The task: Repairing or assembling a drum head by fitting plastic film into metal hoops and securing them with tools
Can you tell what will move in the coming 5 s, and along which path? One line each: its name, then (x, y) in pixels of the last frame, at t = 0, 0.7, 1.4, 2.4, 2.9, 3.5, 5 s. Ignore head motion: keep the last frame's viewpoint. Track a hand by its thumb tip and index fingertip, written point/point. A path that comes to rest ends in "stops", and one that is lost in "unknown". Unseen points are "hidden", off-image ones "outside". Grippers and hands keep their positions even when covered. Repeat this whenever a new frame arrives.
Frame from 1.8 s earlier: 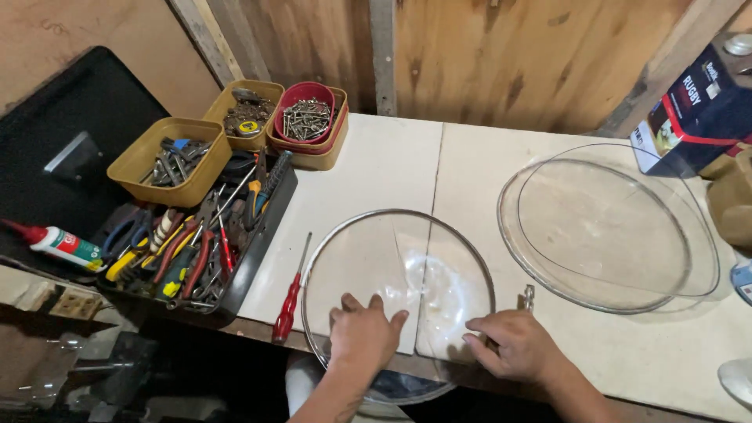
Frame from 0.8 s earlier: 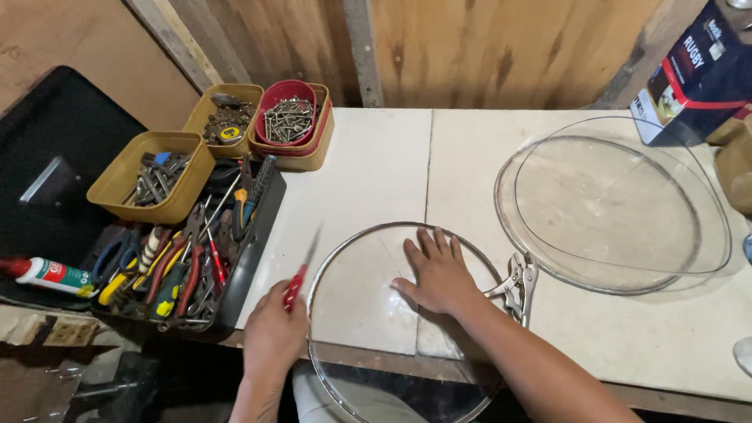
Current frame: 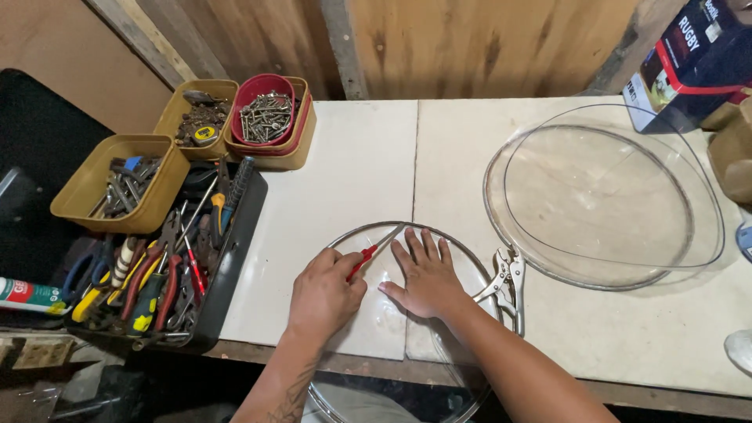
red-handled screwdriver: (365, 255) (366, 251) (369, 232) (379, 243) (369, 231) (365, 241) (380, 249)
left hand: (356, 278)/(360, 259) (356, 271)/(357, 253) (364, 236)/(359, 234) (369, 258)/(367, 251) (364, 242)/(359, 239) (360, 248)/(357, 245) (376, 263)/(370, 253)
right hand: (381, 283)/(394, 245) (381, 285)/(394, 245) (381, 287)/(391, 247) (411, 234)/(414, 225) (412, 229)/(413, 227) (412, 229)/(412, 227) (426, 228)/(423, 225)

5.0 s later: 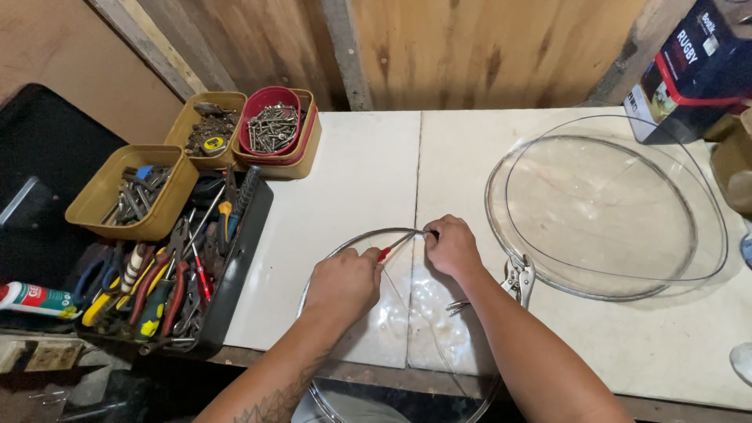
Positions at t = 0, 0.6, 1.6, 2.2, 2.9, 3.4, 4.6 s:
clear plastic drum head film: (403, 331) (402, 328) (399, 331) (401, 307) (397, 308) (396, 302) (385, 314)
silver metal channel hoop: (403, 331) (402, 328) (399, 331) (401, 307) (397, 308) (396, 302) (385, 314)
red-handled screwdriver: (383, 254) (393, 228) (333, 310) (280, 286) stops
left hand: (379, 268)/(373, 259) (383, 229)/(379, 231) (335, 330)/(326, 312) (311, 343)/(302, 365) (339, 365)/(330, 385) (333, 348)/(331, 345) (334, 393)/(336, 376)
right hand: (428, 235)/(426, 231) (426, 236)/(424, 234) (428, 234)/(423, 231) (441, 324)/(447, 320) (422, 415)/(432, 393) (427, 410)/(436, 401) outside/(454, 421)

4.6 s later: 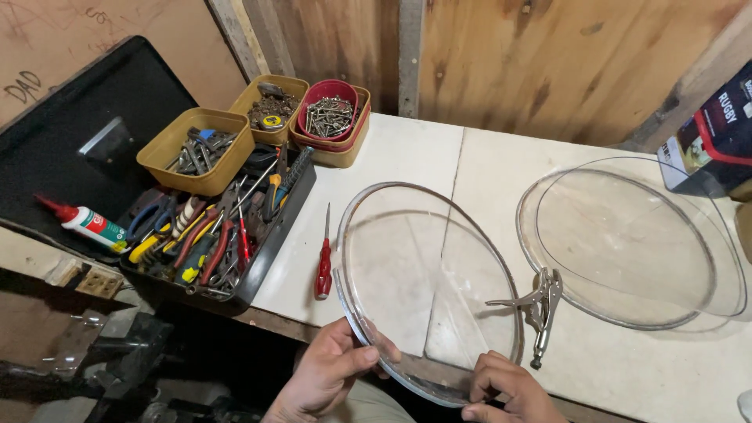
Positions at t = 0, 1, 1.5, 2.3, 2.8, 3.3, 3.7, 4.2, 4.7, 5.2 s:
clear plastic drum head film: (429, 294) (418, 278) (411, 278) (573, 230) (690, 285) (727, 309) (727, 320) (583, 288) (431, 323) (441, 312)
silver metal channel hoop: (429, 294) (419, 279) (409, 279) (401, 266) (405, 200) (440, 179) (453, 171) stops
thin rusty metal ring: hidden hidden hidden (573, 230) (690, 285) (727, 309) (727, 320) (583, 288) (431, 323) (441, 312)
left hand: (378, 353)/(377, 341) (402, 353)/(389, 345) (380, 354)/(398, 344) (345, 331)/(338, 302) (345, 281)/(338, 251) (411, 232)/(413, 233) (439, 219)/(421, 211) (420, 256)/(422, 254) (322, 327)/(335, 331) (346, 324)/(354, 311)
right hand: (463, 407)/(478, 405) (433, 382)/(451, 380) (420, 372)/(433, 368) (687, 305)/(696, 349) outside outside outside (649, 419)/outside (462, 401)/(464, 405) (479, 420)/(485, 395)

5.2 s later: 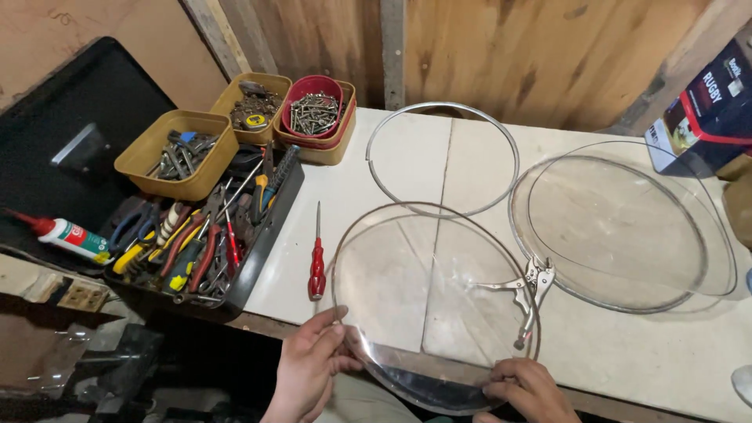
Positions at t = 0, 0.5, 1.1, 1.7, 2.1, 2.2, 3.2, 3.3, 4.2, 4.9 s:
clear plastic drum head film: (435, 308) (420, 284) (447, 269) (519, 278) (517, 264) (523, 266) (514, 279) (510, 280) (496, 280) (513, 294)
thin rusty metal ring: (435, 308) (420, 284) (447, 269) (516, 278) (516, 264) (521, 266) (514, 279) (510, 280) (493, 276) (349, 224)
left hand: (339, 325)/(347, 311) (343, 309)/(350, 284) (346, 308)/(349, 289) (405, 368)/(380, 367) (436, 374)/(440, 370) (441, 376)/(445, 372) (462, 400)/(462, 391) (463, 401)/(463, 392) (459, 399)/(478, 382) (361, 318)/(345, 299)
right hand: (476, 414)/(482, 388) (478, 395)/(483, 373) (534, 345)/(549, 347) (581, 304)/(585, 319) (545, 337)/(560, 289) (507, 363)/(530, 305) (525, 385)/(546, 328) (528, 386)/(545, 329) (549, 356)/(552, 351) (594, 349)/(592, 344)

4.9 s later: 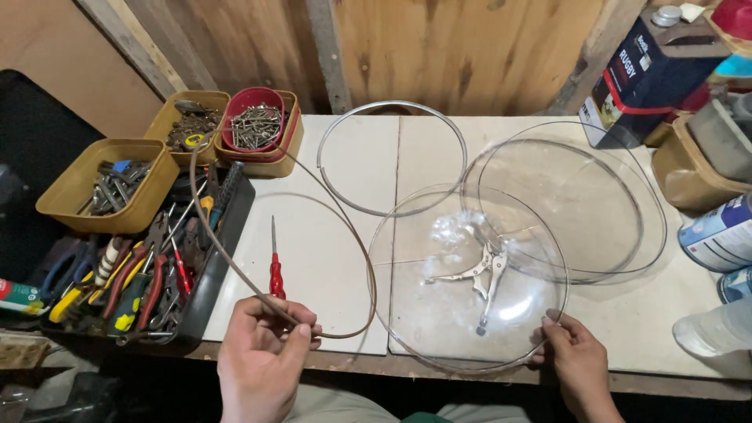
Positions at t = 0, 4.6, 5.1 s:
clear plastic drum head film: (469, 278) hidden (541, 238)
thin rusty metal ring: (283, 233) (403, 155) (403, 155)
red-handled screwdriver: (275, 267) (236, 260) (235, 262)
silver locking pliers: (485, 275) (255, 251) (252, 259)
left hand: (305, 326)/(286, 309) (267, 293)/(254, 279) (166, 250)/(157, 248)

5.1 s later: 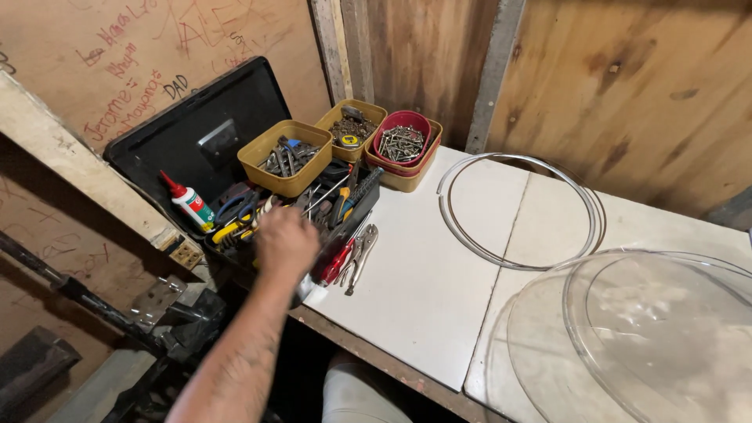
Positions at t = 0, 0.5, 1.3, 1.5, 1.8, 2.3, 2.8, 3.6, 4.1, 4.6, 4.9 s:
clear plastic drum head film: (670, 352) (582, 327) (559, 323) (544, 314) (492, 308) (472, 331) (468, 326) (466, 305) (586, 226) (608, 222) (589, 232)
dark-handled scissors: (235, 207) (243, 199) (187, 224) (175, 243) (351, 337) (373, 355) (375, 350) (363, 337) (444, 383) (470, 394) (471, 388)
left hand: (307, 224)/(301, 221) (255, 215)/(241, 221) (190, 249)/(181, 251) (206, 296)/(201, 293) (354, 368)/(349, 362) (394, 395)/(379, 399) (401, 386)/(390, 387) (392, 372)/(383, 365) outside/(440, 418) outside outside
right hand: (727, 388)/(728, 348) (680, 422)/(693, 394) (675, 404)/(692, 380) (667, 382)/(681, 356) (612, 313)/(614, 289) (580, 402)/(595, 386) (552, 377)/(570, 372) (550, 373)/(552, 348) (610, 341)/(625, 314) (630, 347)/(647, 323) (622, 355)/(635, 330)

